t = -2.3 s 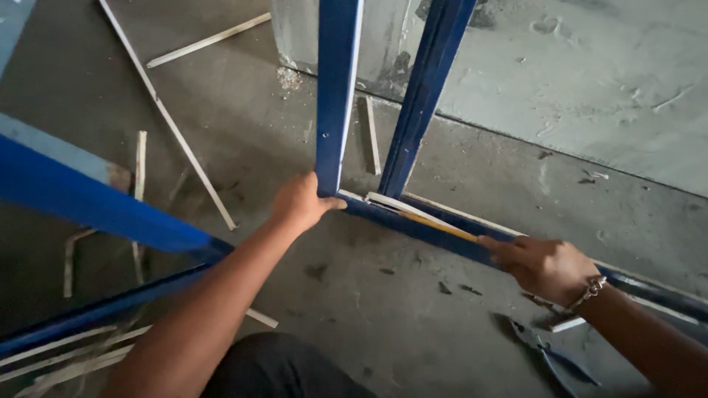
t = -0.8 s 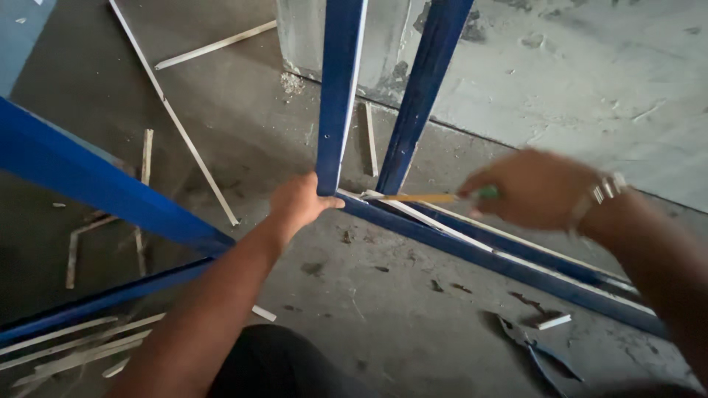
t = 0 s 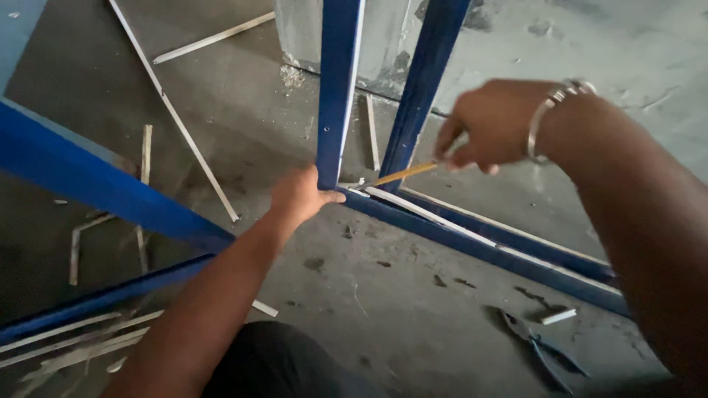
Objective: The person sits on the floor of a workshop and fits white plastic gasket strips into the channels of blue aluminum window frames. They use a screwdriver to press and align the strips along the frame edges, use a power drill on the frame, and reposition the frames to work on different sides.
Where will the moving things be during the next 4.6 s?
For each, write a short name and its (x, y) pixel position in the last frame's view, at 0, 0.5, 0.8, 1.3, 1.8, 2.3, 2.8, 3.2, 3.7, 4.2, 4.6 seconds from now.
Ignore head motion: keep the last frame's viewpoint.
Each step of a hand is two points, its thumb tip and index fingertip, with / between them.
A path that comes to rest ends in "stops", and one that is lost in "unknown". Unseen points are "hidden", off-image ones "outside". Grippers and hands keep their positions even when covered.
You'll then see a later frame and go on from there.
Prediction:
screwdriver with yellow shaft and green handle: (418, 169) (477, 197) (467, 228) (401, 229) (459, 235) (428, 216) (415, 184) (424, 183) (422, 226) (408, 235) (428, 227)
left hand: (342, 199)/(315, 180) (349, 201)/(326, 171) (349, 201)/(328, 170) (348, 202)/(324, 180) (347, 201)/(319, 184) (346, 201)/(320, 183) (347, 201)/(315, 183) stops
right hand: (461, 166)/(452, 158) (537, 215)/(524, 206) (520, 259)/(512, 241) (453, 263)/(439, 236) (504, 271)/(491, 245) (464, 244)/(450, 225) (460, 195)/(455, 183) (470, 194)/(464, 181) (457, 262)/(453, 241) (445, 271)/(439, 248) (448, 284)/(454, 260)

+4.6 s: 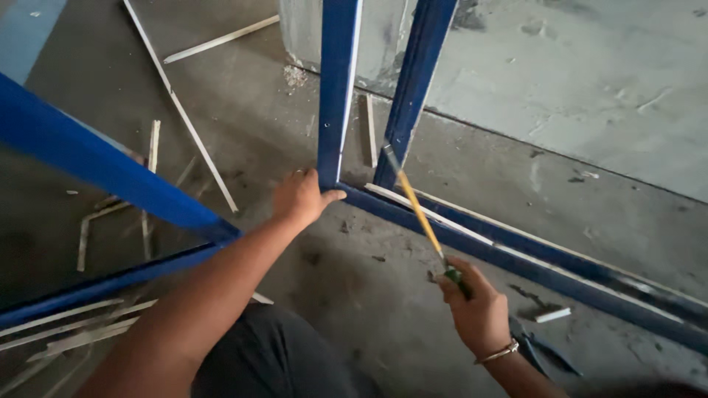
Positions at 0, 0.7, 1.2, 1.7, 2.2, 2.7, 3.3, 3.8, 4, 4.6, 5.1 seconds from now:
screwdriver with yellow shaft and green handle: (425, 223) (642, 273) (562, 252) (544, 245) (543, 245) (536, 241) (528, 244) (523, 245) (519, 241) (517, 245) (511, 246)
curved white gasket strip: (430, 213) (427, 213) (424, 212) (436, 197) (440, 178) (413, 199) (425, 173) (438, 174) (425, 178) (413, 213) (455, 157)
left hand: (344, 194)/(313, 179) (396, 206)/(397, 190) (395, 195)/(389, 188) (427, 171)/(422, 170) (433, 175)/(425, 169) (397, 195)/(390, 197) (421, 163)/(414, 165) (442, 162)/(429, 162) (438, 213)/(431, 183) (450, 215)/(446, 204) (472, 197)/(461, 194)
right hand: (443, 280)/(449, 257) (560, 296)/(575, 288) (547, 302)/(544, 291) (535, 300)/(533, 290) (535, 296)/(534, 287) (525, 295)/(527, 286) (529, 293)/(521, 286) (530, 296)/(521, 286) (528, 296)/(518, 285) (525, 297)/(520, 288) (523, 298)/(518, 282)

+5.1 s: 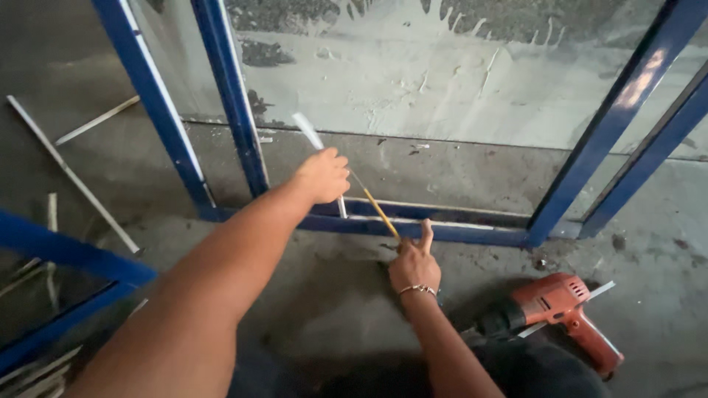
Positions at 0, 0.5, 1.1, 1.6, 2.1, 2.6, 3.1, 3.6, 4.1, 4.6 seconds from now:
screwdriver with yellow shaft and green handle: (384, 217) (384, 215) (401, 207) (374, 242) (279, 219) (270, 214) (272, 209) (276, 211) (276, 212) (278, 205)
curved white gasket strip: (326, 160) (304, 188) (385, 121) (361, 160) stops
left hand: (340, 187)/(333, 187) (324, 197)/(322, 195) (348, 163)/(372, 110) (310, 265)/(309, 261) (246, 225)/(234, 221) (231, 216)/(222, 203) (229, 212)/(224, 197) (237, 216)/(232, 200) (242, 211)/(239, 204) (244, 202)/(242, 199)
right hand: (403, 256)/(399, 245) (402, 257)/(398, 248) (401, 249)/(398, 238) (351, 244)/(350, 240) (438, 210)/(436, 208) (416, 223)/(420, 219) (416, 224)/(419, 220) (410, 232)/(414, 223) stops

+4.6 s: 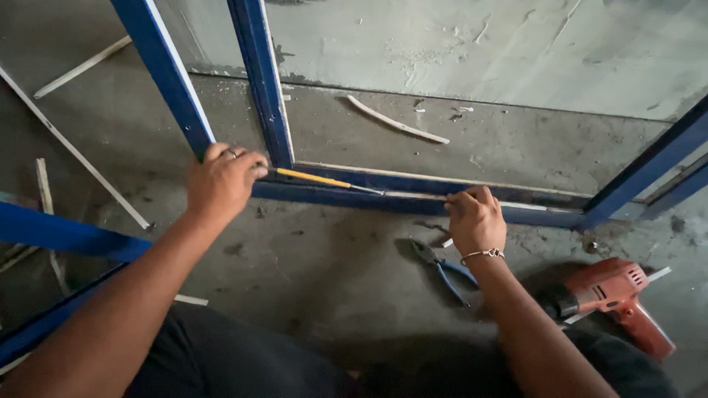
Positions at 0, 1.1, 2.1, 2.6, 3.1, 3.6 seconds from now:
left hand: (263, 172)/(260, 168) (270, 173)/(269, 171) (274, 181)/(272, 178) (275, 164)/(273, 163) (279, 185)/(280, 181) (281, 162)/(284, 161)
right hand: (448, 205)/(450, 200) (337, 234)/(333, 212) (306, 220)/(310, 188) (307, 220)/(309, 189) (308, 222)/(312, 190) (314, 223)/(313, 192)

